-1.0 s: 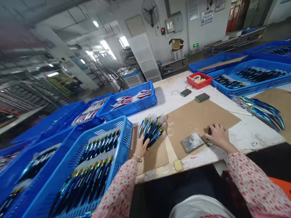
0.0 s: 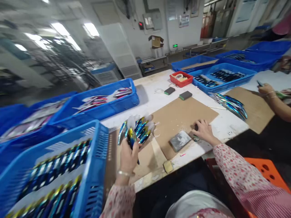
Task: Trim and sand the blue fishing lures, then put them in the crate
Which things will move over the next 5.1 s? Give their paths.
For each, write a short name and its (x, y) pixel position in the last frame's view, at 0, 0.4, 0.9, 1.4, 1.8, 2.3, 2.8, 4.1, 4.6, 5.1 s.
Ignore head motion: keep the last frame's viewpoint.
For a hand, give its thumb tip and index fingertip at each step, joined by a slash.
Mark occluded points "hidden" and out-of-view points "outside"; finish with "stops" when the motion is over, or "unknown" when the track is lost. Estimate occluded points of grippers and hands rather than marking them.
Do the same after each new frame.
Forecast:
blue fishing lure with gold head: hidden (173, 151) (175, 151) (176, 152) (176, 150) (176, 151) (175, 151) (172, 149) (167, 148) (167, 148)
dark sanding sponge with green edge: (196, 131) (188, 127) (185, 131) (184, 137) (185, 131) (184, 138) (186, 128) (192, 125) (175, 130) (177, 129)
right hand: (194, 130)/(195, 126) (185, 129)/(185, 125) (181, 134)/(182, 130) (181, 134)/(183, 129) (182, 134)/(182, 130) (181, 134)/(182, 130) (182, 132)/(183, 128) (188, 126)/(188, 122) (173, 134)/(174, 128) (174, 134)/(174, 129)

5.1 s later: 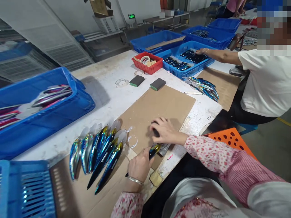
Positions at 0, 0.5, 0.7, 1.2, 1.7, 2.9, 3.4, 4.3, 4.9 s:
dark sanding sponge with green edge: (156, 131) (160, 129) (155, 132) (162, 129) (149, 135) (159, 128) (166, 117) (172, 116) (172, 116)
white-handled trimming knife: hidden hidden hidden hidden hidden hidden hidden (193, 127) (185, 133)
left hand: (149, 156)/(149, 150) (149, 157)/(149, 150) (149, 157)/(148, 150) (149, 157)/(148, 150) (148, 157)/(146, 149) (148, 157)/(146, 151) (149, 155)/(148, 151) (155, 154)/(151, 150) (155, 155)/(149, 151)
right hand: (154, 138)/(152, 131) (154, 137)/(153, 131) (153, 138)/(151, 132) (154, 137)/(153, 130) (150, 140)/(149, 132) (152, 136)/(151, 128) (161, 114)/(162, 109) (192, 132)/(192, 131) (177, 135)/(172, 133)

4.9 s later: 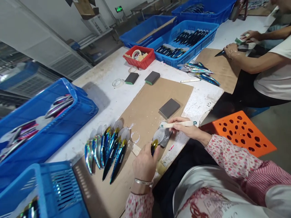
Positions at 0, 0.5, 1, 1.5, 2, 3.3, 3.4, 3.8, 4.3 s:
white-handled trimming knife: (181, 124) (176, 135) (176, 136) (177, 136) (176, 136) (177, 136) (176, 136) (177, 136) (178, 130)
right hand: (172, 127)/(169, 126) (165, 135)/(167, 135) (165, 138)/(167, 139) (165, 138)/(168, 139) (165, 139)/(168, 139) (164, 139)/(167, 139) (164, 139)/(167, 140) (163, 139)/(167, 139) (165, 133)/(167, 132)

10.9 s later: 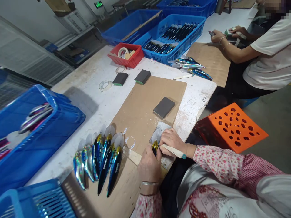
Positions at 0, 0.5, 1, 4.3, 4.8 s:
blue fishing lure with gold head: (154, 150) (155, 149) (154, 149) (143, 126) (143, 126)
white-handled trimming knife: (173, 151) (173, 151) (173, 152) (172, 140) (172, 140)
left hand: (157, 148)/(152, 149) (156, 149)/(152, 149) (156, 149)/(152, 148) (144, 124)/(145, 124) (144, 123)/(145, 125)
right hand: (160, 145)/(163, 146) (160, 148)/(164, 148) (160, 148)/(163, 148) (159, 141)/(163, 139) (159, 141)/(162, 140)

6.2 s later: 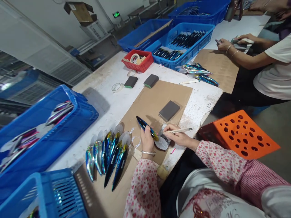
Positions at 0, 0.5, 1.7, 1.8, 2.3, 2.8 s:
blue fishing lure with gold head: (147, 129) (136, 138) (150, 145) stops
white-handled trimming knife: (178, 131) (179, 151) (183, 136) (183, 135) (182, 138) (181, 141)
left hand: (148, 126)/(149, 127) (137, 140)/(135, 128) (164, 139)/(159, 134) stops
right hand: (166, 133)/(165, 134) (163, 148)/(163, 144) (171, 133)/(170, 129) (169, 134)/(172, 136) stops

